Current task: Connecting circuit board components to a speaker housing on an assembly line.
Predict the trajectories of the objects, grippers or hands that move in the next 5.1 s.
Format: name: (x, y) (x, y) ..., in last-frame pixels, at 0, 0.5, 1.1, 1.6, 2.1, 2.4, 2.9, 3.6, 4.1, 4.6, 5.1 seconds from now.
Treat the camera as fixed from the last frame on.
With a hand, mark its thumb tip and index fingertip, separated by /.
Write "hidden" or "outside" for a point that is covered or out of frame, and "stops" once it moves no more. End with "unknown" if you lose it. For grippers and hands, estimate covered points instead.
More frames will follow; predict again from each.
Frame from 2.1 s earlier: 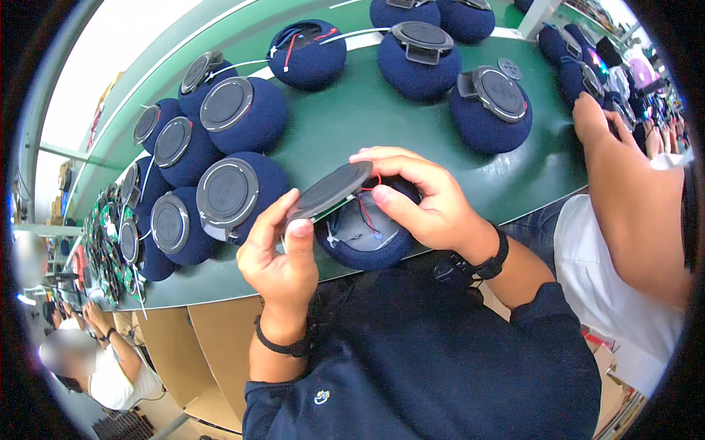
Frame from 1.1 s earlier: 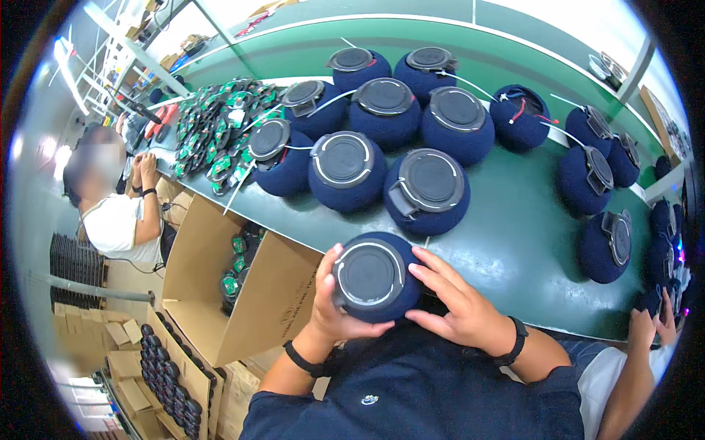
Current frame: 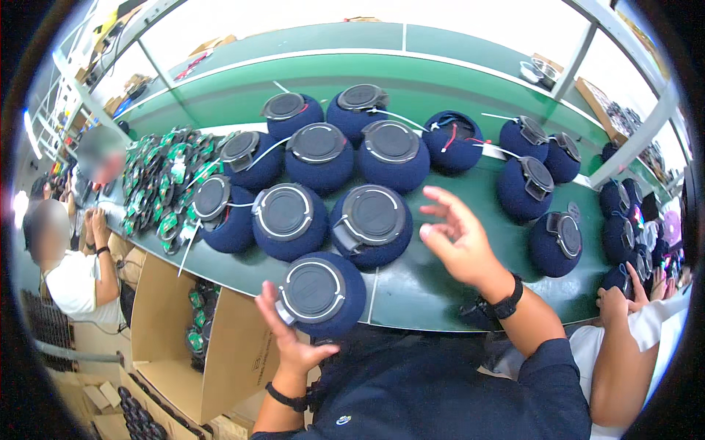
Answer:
navy fabric speaker housing: (453, 142) (458, 145) (463, 256) (458, 273) (458, 273) (453, 274) (464, 281) (470, 288) (468, 278) (476, 276) (478, 273)
round black cover with circuit board: hidden hidden hidden hidden (103, 229) (176, 339) (442, 358) (424, 317) (401, 317) (399, 320) (402, 300)
left hand: (344, 348)/(260, 292) (387, 378)/(373, 358) (170, 249)/(169, 243) (178, 215)/(158, 216) (91, 231)/(92, 221) (154, 350)/(134, 283) (436, 367)/(449, 324) (411, 317)/(406, 276) (387, 322)/(374, 281) (385, 326)/(365, 284) (387, 308)/(367, 267)
right hand: (422, 235)/(426, 193) (448, 169)/(454, 142) (472, 288)/(481, 259) (467, 301)/(494, 262) (480, 271)/(486, 251) (446, 277)/(443, 246) (470, 277)/(479, 268) (480, 315)/(488, 295) (451, 316)/(475, 291) (482, 315)/(491, 298) (487, 310)/(496, 287)

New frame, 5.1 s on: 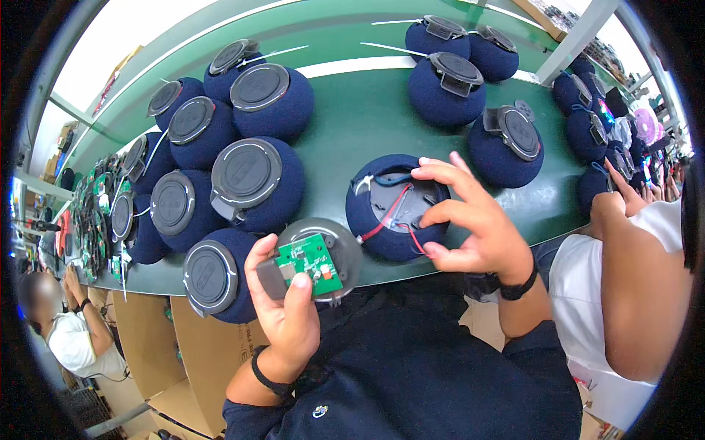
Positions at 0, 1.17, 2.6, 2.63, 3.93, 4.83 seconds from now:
round black cover with circuit board: (315, 261) (365, 200) (332, 211) (332, 211) (352, 216) (357, 214)
left hand: (298, 275)/(266, 234) (352, 206)/(322, 164) (318, 223)/(269, 178) (318, 223)/(267, 178) (346, 229)/(306, 175) (347, 220)/(311, 170)
right hand: (431, 249)/(432, 218) (403, 168)/(377, 154) (385, 229)/(383, 210) (384, 230)/(382, 212) (386, 247)/(386, 232) (388, 232)/(390, 172)

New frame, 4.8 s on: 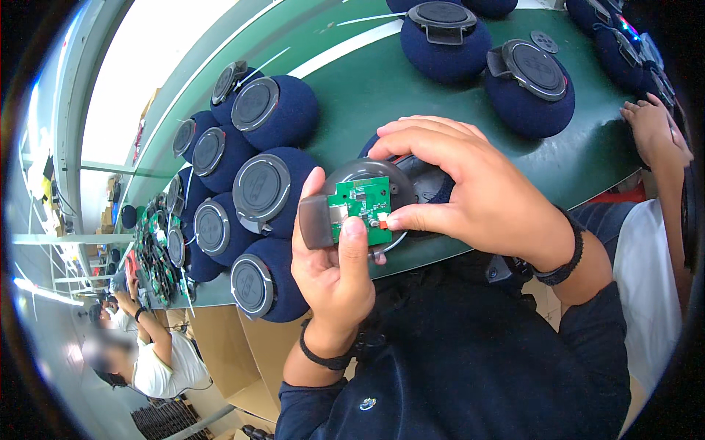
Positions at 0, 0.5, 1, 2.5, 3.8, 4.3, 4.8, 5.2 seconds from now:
round black cover with circuit board: (366, 207) (364, 241) (355, 218) (355, 203) (363, 197) (375, 193) (419, 166) (424, 166)
left hand: (351, 217)/(313, 172) (359, 259)/(317, 218) (342, 234)/(306, 194) (341, 218)/(307, 174) (357, 218)/(313, 178) (368, 221)/(365, 198) (423, 208)/(397, 166) (433, 204)/(367, 142)
right hand: (403, 219)/(387, 156) (394, 191)/(370, 164) (391, 137)/(373, 135) (396, 209)/(396, 200) (409, 244)/(394, 204) (439, 196)/(426, 157) (455, 205)/(452, 151) (437, 219)/(438, 153)

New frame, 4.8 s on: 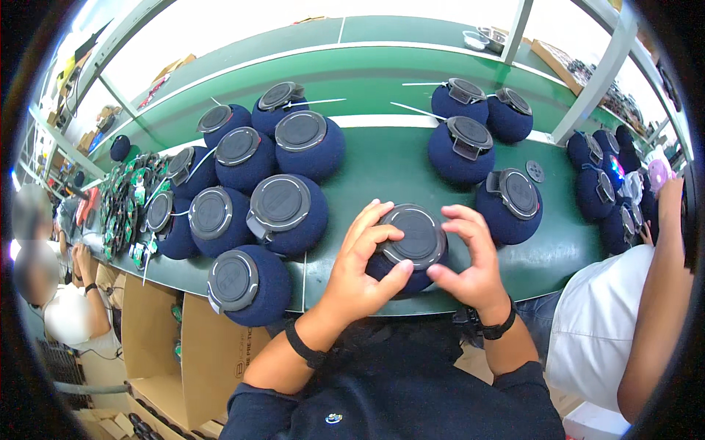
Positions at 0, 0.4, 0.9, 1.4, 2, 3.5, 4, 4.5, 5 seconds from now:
navy fabric speaker housing: (408, 251) (403, 247) (411, 240) (413, 242) (408, 241) (392, 286) stops
round black cover with circuit board: (412, 236) (411, 239) (422, 232) (423, 234) (414, 231) (392, 272) stops
navy speaker with black cover: (508, 207) (508, 207) (508, 207) (508, 207) (508, 207) (508, 207) (508, 197) (514, 166) (513, 154)
left hand: (403, 268)/(398, 231) (411, 268)/(379, 205) (420, 256)/(381, 204) (415, 252)/(383, 204) (421, 266)/(382, 208) (392, 328)/(336, 241) stops
right hand: (428, 273)/(439, 234) (408, 281)/(428, 232) (422, 259)/(439, 217) (422, 255)/(439, 216) (421, 257)/(437, 210) (396, 328)/(425, 267) (496, 233)/(525, 202) (505, 193)/(533, 163) (497, 180)/(523, 151)

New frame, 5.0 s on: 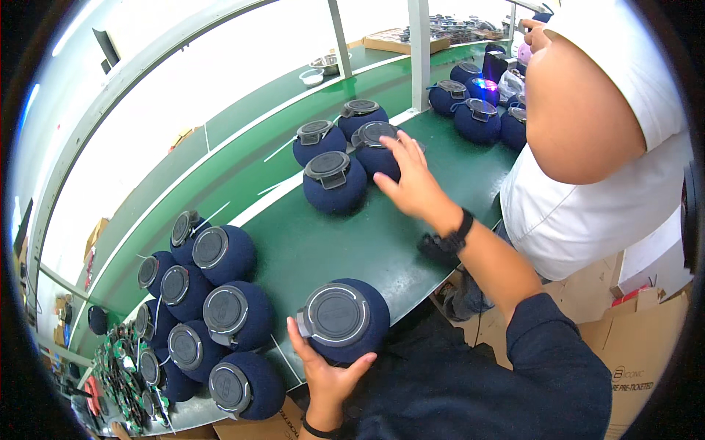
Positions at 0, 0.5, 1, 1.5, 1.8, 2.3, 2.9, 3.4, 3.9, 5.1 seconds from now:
navy fabric speaker housing: (346, 321) (374, 267) (407, 210) (416, 197) stops
round black cover with circuit board: (337, 315) (365, 254) (405, 191) (413, 180) stops
left hand: (376, 355)/(283, 319) (378, 337)/(342, 302) (385, 340)/(364, 309) (385, 339)/(363, 309) (386, 338)/(365, 309) (385, 337)/(363, 310) (387, 337)/(366, 309) (392, 333)/(367, 303) (394, 333)/(371, 305) (297, 395)/(221, 393)
right hand: (380, 182)/(385, 144) (378, 309)/(374, 262) (419, 239)/(428, 195) (427, 240)/(425, 217) (339, 275)/(324, 239) (346, 234)/(337, 210) (326, 232)/(322, 202) (377, 241)/(365, 228) (395, 304)/(376, 274) (391, 300)/(369, 276)

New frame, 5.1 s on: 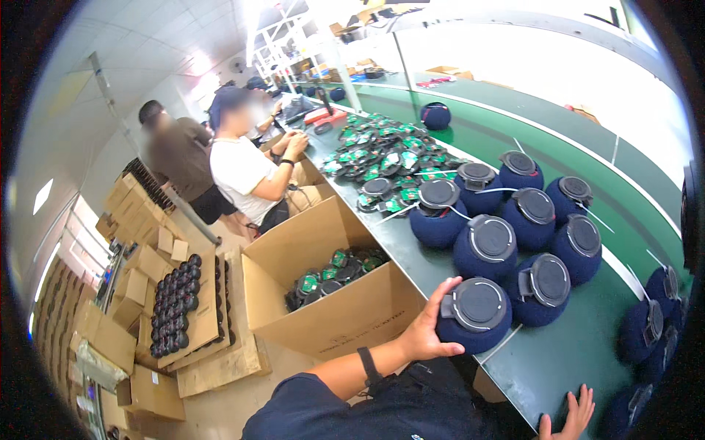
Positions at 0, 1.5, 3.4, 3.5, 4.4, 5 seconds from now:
left hand: (461, 355)/(446, 278) (451, 315)/(468, 276) (461, 303)/(474, 275) (460, 302)/(474, 275) (449, 321)/(456, 288) (449, 316)/(449, 280)

